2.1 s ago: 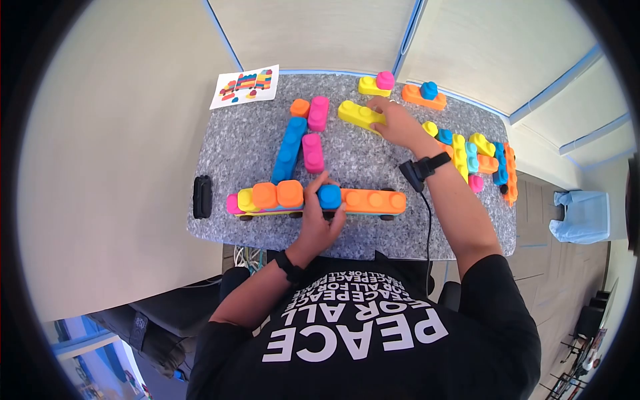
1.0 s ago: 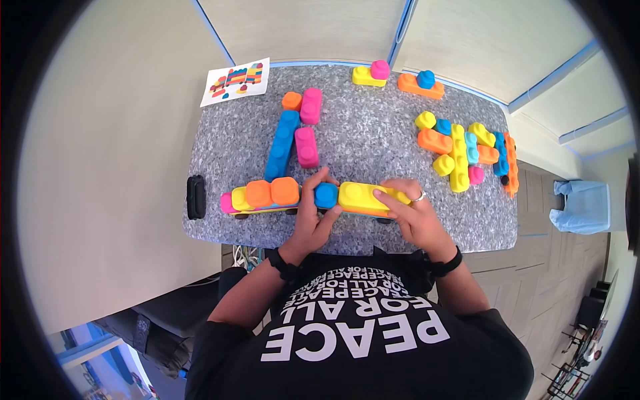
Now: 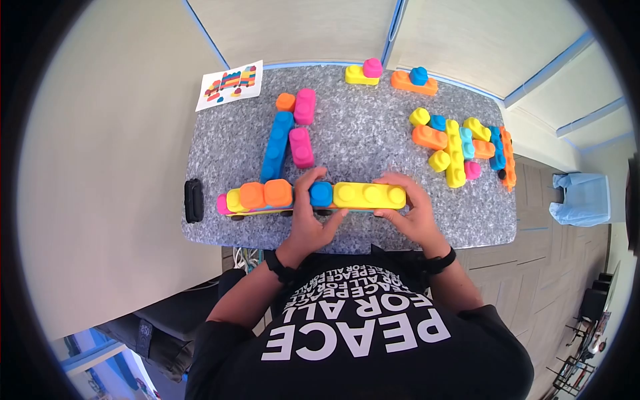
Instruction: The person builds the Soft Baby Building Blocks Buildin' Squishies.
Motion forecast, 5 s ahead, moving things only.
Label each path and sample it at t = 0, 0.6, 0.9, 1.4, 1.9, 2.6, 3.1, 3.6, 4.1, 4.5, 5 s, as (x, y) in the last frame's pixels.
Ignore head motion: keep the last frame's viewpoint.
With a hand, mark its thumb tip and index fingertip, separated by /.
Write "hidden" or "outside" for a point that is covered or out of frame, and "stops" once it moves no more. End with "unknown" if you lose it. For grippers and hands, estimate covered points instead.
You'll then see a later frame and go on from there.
yellow three-stud block: (369, 196) (368, 196) (368, 196) (367, 199) (369, 198) (369, 200) (375, 198) (375, 199) (377, 199) (379, 199) (381, 211)
pink two-stud block: (301, 147) (301, 147) (301, 147) (301, 147) (302, 153) (330, 174) (333, 194) stops
pink two-stud block: (305, 106) (305, 106) (305, 106) (305, 106) (305, 106) (305, 106) (305, 106) (305, 106) (305, 106) (308, 115) (387, 154)
left hand: (343, 209)/(319, 169) (354, 213)/(349, 180) (349, 214)/(347, 184) (282, 160)/(311, 131) (296, 136)/(302, 138) (312, 180)/(327, 158) (319, 208)/(328, 182) (321, 213)/(328, 185) (309, 158)/(325, 128) (301, 114)/(310, 108) (347, 167)/(371, 161)
right hand: (374, 215)/(378, 184) (377, 206)/(378, 184) (377, 205)/(376, 184) (375, 208)/(375, 183) (373, 216)/(376, 183) (375, 213)/(376, 184) (374, 211)/(376, 181) (369, 214)/(377, 185) (367, 214)/(379, 185) (368, 216)/(379, 186) (394, 188)/(415, 136)

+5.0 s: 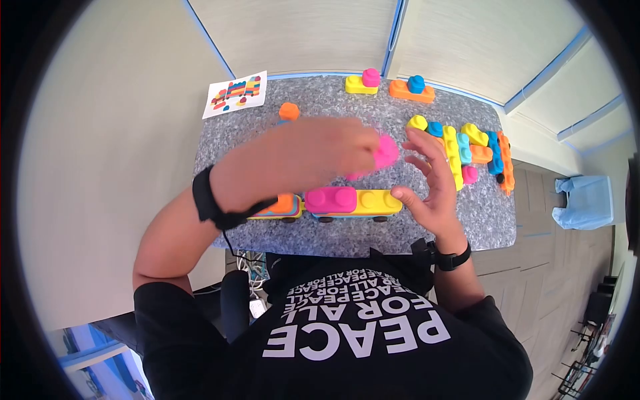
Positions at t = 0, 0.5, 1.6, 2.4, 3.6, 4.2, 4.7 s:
pink two-stud block: (331, 199) (339, 200) (345, 200) (330, 203) (330, 203) (330, 203) hidden
pink two-stud block: (378, 156) (382, 191) (374, 196) (379, 203) (379, 203) (379, 203) hidden
blue four-stud block: (283, 145) (283, 145) (283, 145) (283, 145) (360, 181) (359, 191) (363, 195)
left hand: (342, 169)/(365, 164) (343, 214)/(352, 173) (350, 216)/(349, 188) (266, 163)/(280, 129) (303, 197)/(328, 174) (325, 214)/(342, 166) (327, 215)/(346, 176)
right hand: (388, 189)/(407, 140) (389, 205)/(385, 181) (369, 217)/(370, 186) (398, 207)/(411, 160) (385, 222)/(402, 156) (384, 217)/(388, 179) (382, 217)/(387, 187)

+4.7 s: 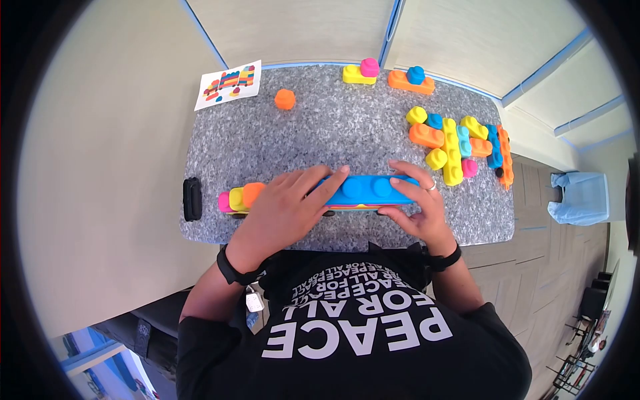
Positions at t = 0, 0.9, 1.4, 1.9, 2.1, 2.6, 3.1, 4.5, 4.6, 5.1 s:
blue four-stud block: (365, 190) (365, 189) (366, 190) (359, 189) (360, 189) (358, 189) (355, 186) (336, 149) (334, 149) (324, 149)
orange single-stud block: (285, 99) (285, 99) (285, 104) (303, 148) (310, 185) (311, 186) (307, 183) (284, 143) (280, 143) (268, 143)
block train engine with yellow base: (241, 199) (241, 199) (241, 199) (241, 199) (241, 199) (241, 199) (241, 199) (248, 188) (247, 187) (239, 189)
block train wagon with light blue base: (357, 208) (358, 209) (363, 208) (354, 208) (354, 207) (353, 207) (349, 206) (369, 173) (367, 173) (354, 173)
left hand: (325, 210)/(346, 169) (258, 80)/(279, 40) (273, 108)/(291, 97) (292, 166)/(316, 122) (303, 206)/(319, 164) (316, 210)/(324, 168) (308, 203)/(318, 156) (352, 163)/(373, 135) (348, 160)/(368, 135) (337, 158)/(354, 134)
right hand: (382, 211)/(388, 181) (410, 201)/(411, 166) (397, 202)/(404, 173) (390, 203)/(398, 174) (388, 203)/(396, 174) (384, 206)/(394, 174) (375, 208)/(389, 176) (508, 161)/(513, 150) (505, 164)/(508, 151) (501, 176)/(511, 160)

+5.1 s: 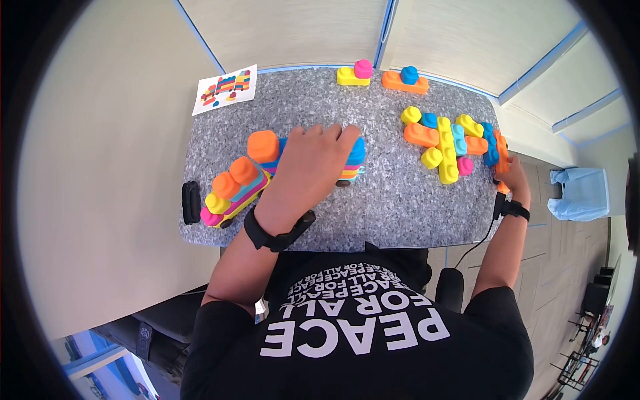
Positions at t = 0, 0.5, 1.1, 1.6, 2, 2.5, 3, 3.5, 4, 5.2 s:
blue four-stud block: (318, 151) (314, 151) (327, 164) (323, 175) (321, 180) (321, 184) (295, 168) stops
orange single-stud block: (263, 146) (259, 146) (248, 139) (252, 135) (252, 137) stops
block train engine with yellow base: (235, 191) (233, 192) (223, 188) (221, 183) (221, 181) (221, 179) (228, 183) stops
block train wagon with light blue base: (348, 174) (344, 173) (331, 187) (323, 195) (321, 200) (321, 202) (298, 188) stops
orange wheeled base: (501, 160) (504, 130) (393, 194) (384, 193) (381, 199) (381, 200) (390, 202) stops
blue three-stud block: (490, 144) (490, 144) (490, 144) (490, 144) (490, 144) (490, 144) (490, 144) (490, 143) (490, 142) (381, 199)
left hand: (331, 159)/(347, 135) (329, 161)/(344, 135) (316, 179)/(337, 149) (312, 182)/(335, 166) (309, 186)/(332, 172) (311, 197)/(334, 176) (359, 247)/(377, 218) (345, 245)/(362, 211) stops
right hand: (498, 174)/(508, 157) (500, 160)/(509, 137) (412, 205)/(400, 183) (402, 206)/(389, 182) (402, 217)/(387, 189) (399, 220)/(385, 190) (415, 193)/(416, 166) (488, 153)/(496, 140) (489, 152)/(498, 140) (392, 219)/(389, 200)

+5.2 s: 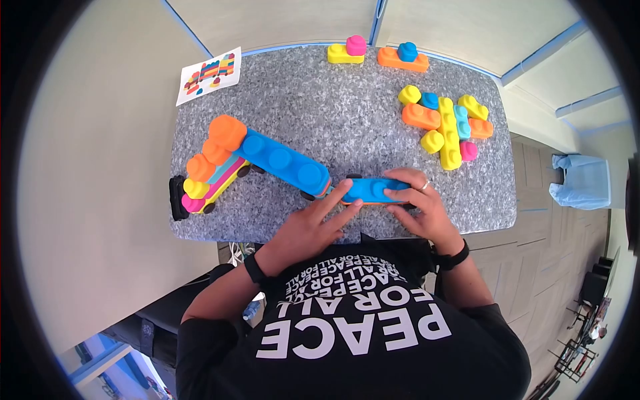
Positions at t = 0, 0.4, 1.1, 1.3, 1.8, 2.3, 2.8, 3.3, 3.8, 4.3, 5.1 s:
yellow single-stud block: (432, 141) (432, 141) (432, 141) (432, 141) (427, 166) (421, 189) (420, 194) (419, 199) stops
orange two-stud block: (421, 117) (421, 117) (421, 117) (421, 117) (421, 117) (421, 117) (421, 117) (421, 117) (421, 117) (417, 126) (415, 188)
right hand: (389, 210)/(385, 191) (392, 205)/(386, 181) (458, 153)/(464, 134) (453, 152)/(458, 132) (442, 173)/(438, 154) (434, 197)/(427, 181) (427, 203)/(420, 184) (434, 197)/(427, 175) (449, 129)/(450, 109) (424, 135)/(423, 115) (427, 201)/(424, 183)

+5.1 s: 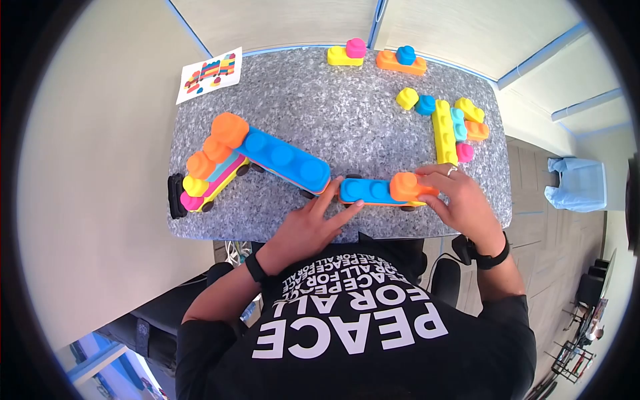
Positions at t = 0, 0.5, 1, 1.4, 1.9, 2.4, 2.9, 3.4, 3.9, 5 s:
orange two-stud block: (477, 130) (477, 130) (477, 130) (477, 130) (477, 133) (453, 135) (368, 183) (366, 187) stops
right hand: (424, 200)/(422, 183) (423, 208)/(425, 191) (419, 204)/(416, 177) (458, 163)/(457, 135) (476, 141)/(477, 121) (452, 152)/(459, 119) (371, 197)/(366, 174) (371, 205)/(377, 192) (371, 208)/(373, 191) (471, 115)/(466, 92)

